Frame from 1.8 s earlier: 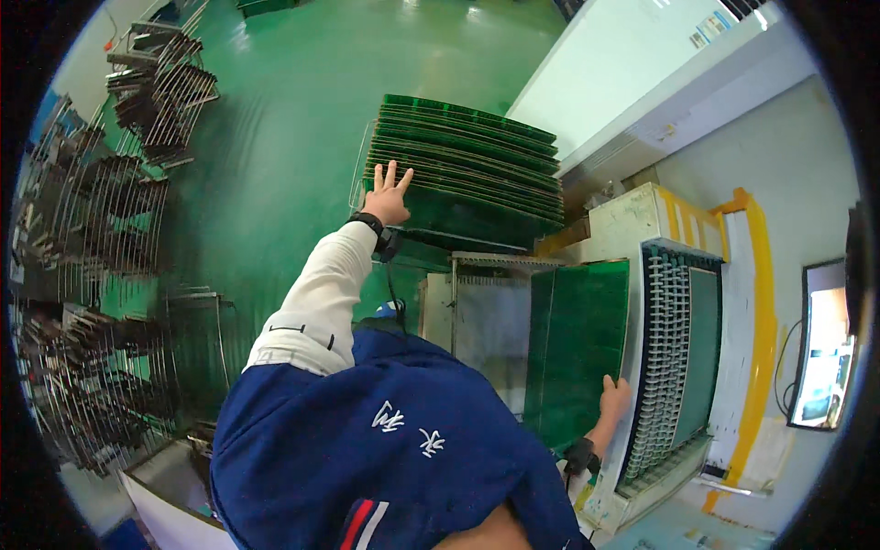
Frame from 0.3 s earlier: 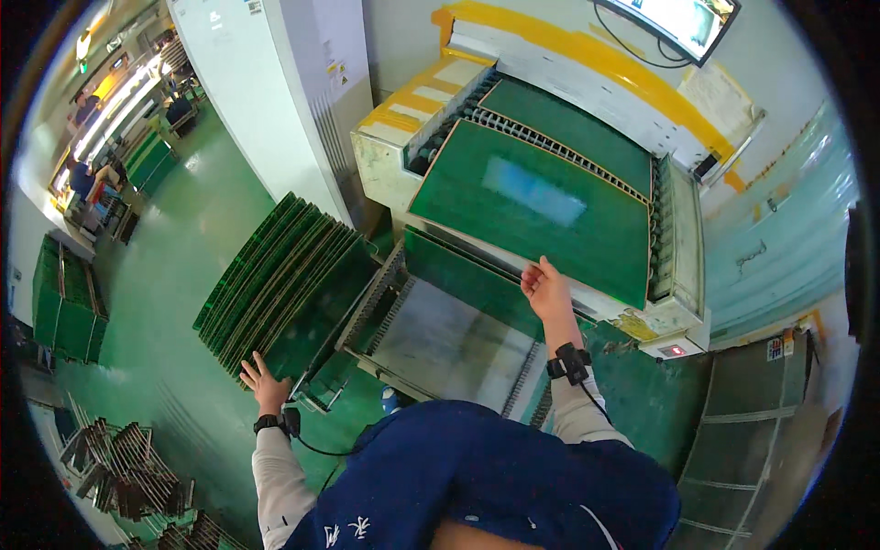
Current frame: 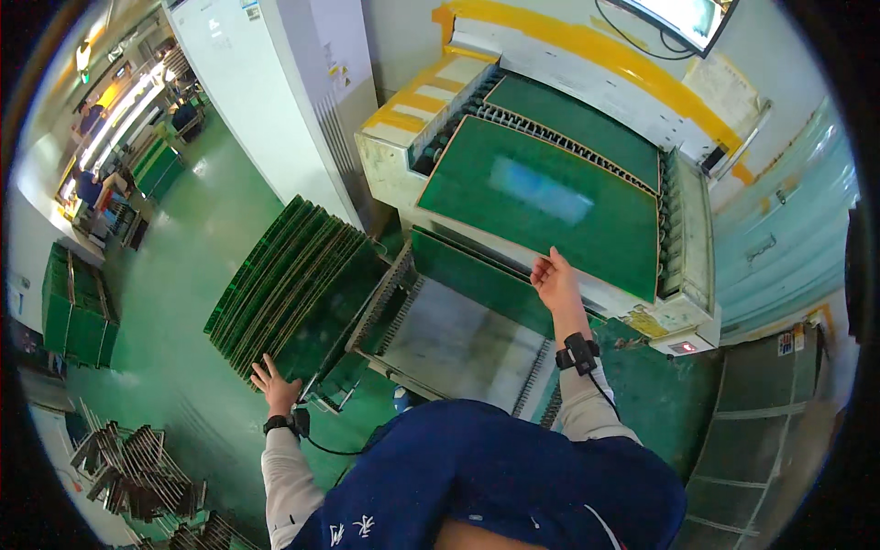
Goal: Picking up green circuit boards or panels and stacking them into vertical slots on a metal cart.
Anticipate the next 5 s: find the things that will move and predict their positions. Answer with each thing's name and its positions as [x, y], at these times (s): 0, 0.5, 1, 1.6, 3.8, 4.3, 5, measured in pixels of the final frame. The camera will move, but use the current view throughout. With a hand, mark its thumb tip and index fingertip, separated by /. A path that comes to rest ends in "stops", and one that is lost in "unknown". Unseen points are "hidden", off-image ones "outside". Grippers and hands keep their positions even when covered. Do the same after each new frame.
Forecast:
green circuit board panel: [546, 201] [552, 192] [517, 213] [523, 166] stops
left hand: [296, 385]/[263, 354] [298, 384]/[264, 354] [293, 367]/[266, 354] [260, 349]/[258, 346] [255, 305]/[257, 297] [241, 311]/[243, 302] [241, 308]/[242, 300]
right hand: [554, 249]/[546, 258] [558, 237]/[548, 247] [562, 228]/[546, 235] [477, 265]/[469, 272] [327, 414]/[299, 396] [331, 409]/[315, 389] [333, 404]/[315, 384]

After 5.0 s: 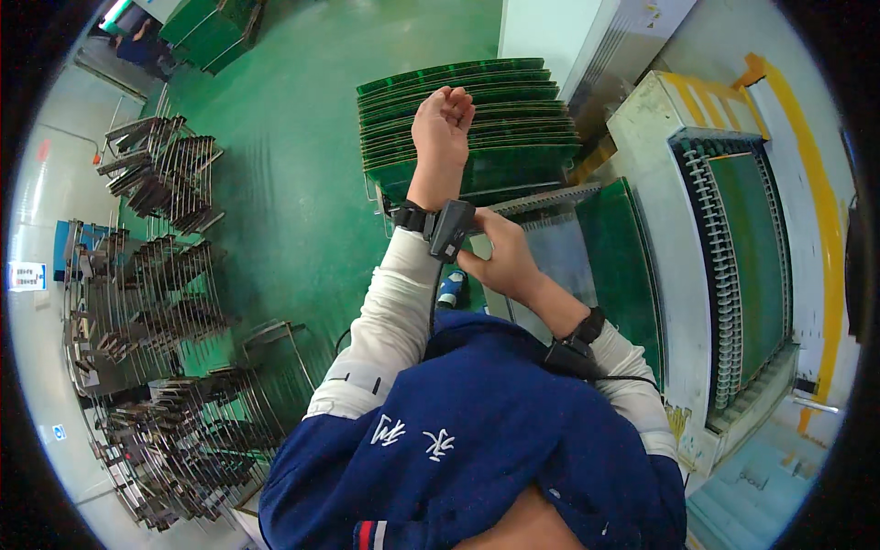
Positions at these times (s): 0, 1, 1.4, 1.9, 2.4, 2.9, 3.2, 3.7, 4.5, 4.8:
green circuit board panel: [620, 264] [620, 264] [620, 264] [620, 264] [620, 264] [623, 274] [621, 270] [617, 271] [640, 273] [701, 268]
left hand: [441, 95]/[448, 90] [446, 99]/[454, 97] [447, 107]/[456, 102] [440, 96]/[450, 94] [382, 122]/[387, 121] [425, 166]/[415, 147] [425, 173]/[415, 150] [426, 177]/[415, 152] [412, 167]/[420, 151] [410, 145]/[417, 156]
right hand: [461, 250]/[464, 218] [454, 253]/[459, 224] [453, 252]/[456, 220] [450, 254]/[456, 225] [637, 268]/[647, 260] [643, 316]/[655, 310] [643, 313]/[655, 307] [637, 304]/[646, 305] [659, 306]/[665, 311] [713, 339]/[718, 343]

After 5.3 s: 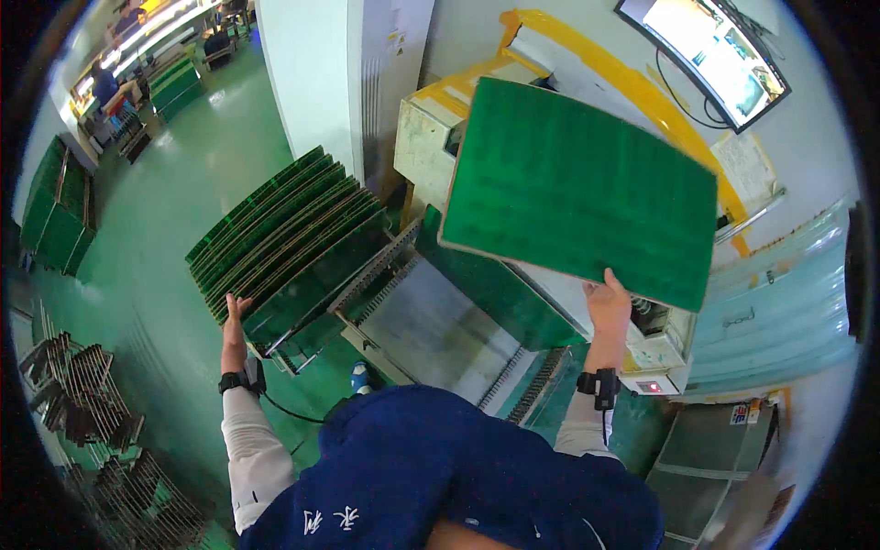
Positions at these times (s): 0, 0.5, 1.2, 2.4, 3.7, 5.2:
green circuit board panel: [580, 190] [569, 209] [580, 202] [604, 205] stops
left hand: [228, 299]/[248, 301] [233, 299]/[249, 302] [240, 300]/[249, 304] [233, 299]/[244, 303] [449, 294]/[464, 250] [449, 299]/[454, 279]
right hand: [613, 270]/[614, 262] [575, 251]/[568, 252] [563, 245]/[543, 250] [569, 223]/[584, 210] [399, 157]/[386, 164] [340, 150]/[310, 167]

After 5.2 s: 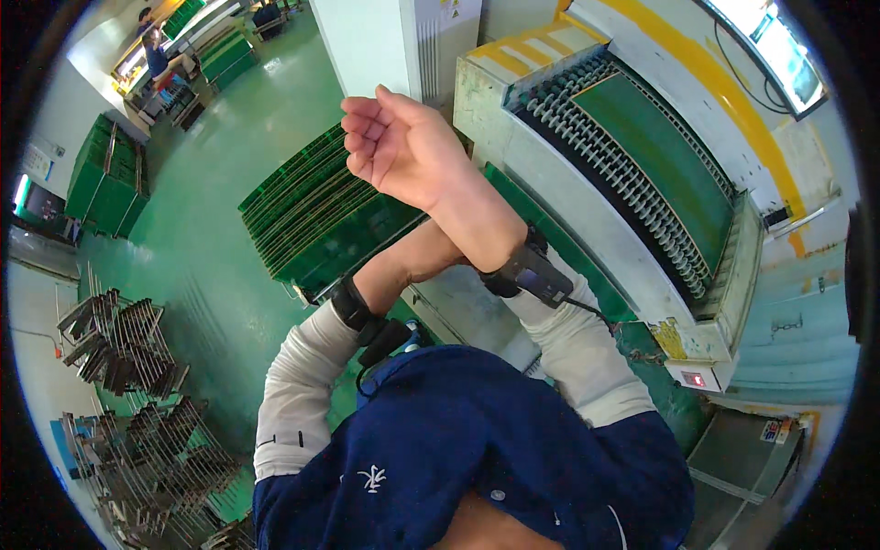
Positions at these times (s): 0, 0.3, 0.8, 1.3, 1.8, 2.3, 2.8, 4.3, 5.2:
green circuit board panel: [567, 247] [567, 247] [567, 247] [567, 247] [567, 247] [567, 247] [533, 236] [618, 144] [624, 173]
left hand: [496, 248]/[503, 230] [485, 253]/[495, 236] [493, 241]/[509, 228] [504, 263]/[519, 248] [511, 269]/[525, 261] [456, 274]/[458, 279] [301, 302]/[304, 302] [328, 328]/[330, 331] [321, 341]/[323, 341]
right hand: [384, 91]/[354, 107] [363, 109]/[334, 133] [364, 120]/[336, 140] [368, 122]/[332, 140] [382, 118]/[339, 137] [457, 188]/[447, 195] [565, 227]/[569, 224] [629, 238]/[641, 230] [617, 218]/[610, 220]

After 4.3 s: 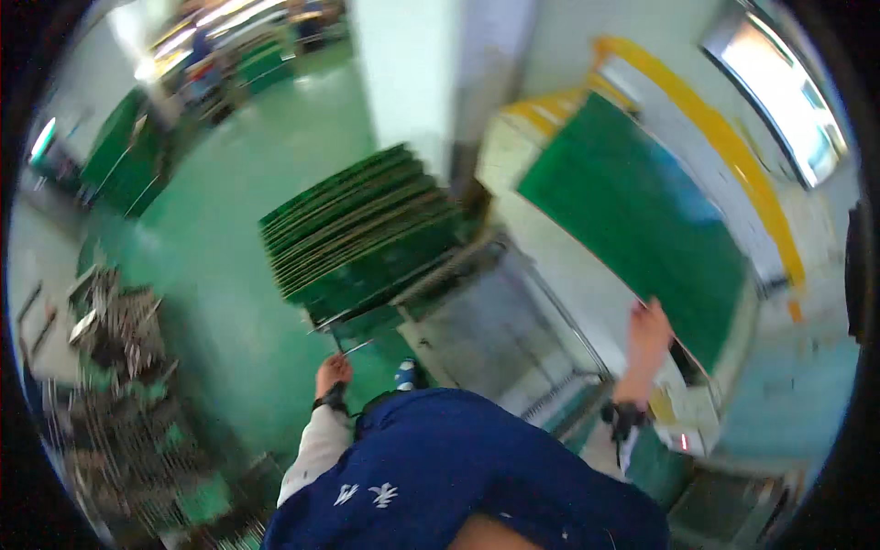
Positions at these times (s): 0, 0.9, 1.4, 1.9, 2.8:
green circuit board panel: [639, 220] [639, 249] [647, 249] [661, 251] [624, 242]
left hand: [332, 355]/[334, 358] [322, 366]/[324, 366] [323, 365]/[324, 369] [322, 361]/[323, 363] [281, 385]/[282, 387]
right hand: [637, 311]/[649, 303] [628, 290]/[621, 292] [630, 287]/[615, 286] [637, 276]/[620, 276] [706, 236]/[718, 239]

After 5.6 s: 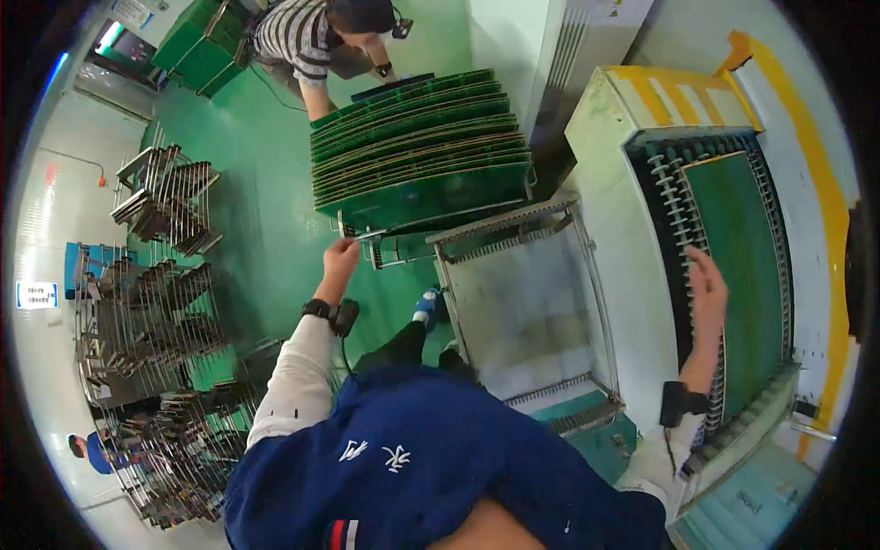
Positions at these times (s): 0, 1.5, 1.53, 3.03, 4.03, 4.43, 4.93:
slotted metal rack: [523, 316] [522, 322] [519, 319] [518, 316] [530, 318] [536, 319] [533, 331]
left hand: [356, 243]/[356, 243] [438, 293]/[427, 293] [441, 303]/[429, 303] [444, 312]/[435, 317] [478, 261]/[473, 234] [479, 251]/[477, 240] [477, 279]/[482, 270]
right hand: [695, 266]/[693, 251] [602, 347]/[597, 353] [600, 326]/[594, 333] [590, 256]/[595, 256] [595, 253]/[595, 247] [611, 341]/[617, 339] [564, 310]/[570, 308]

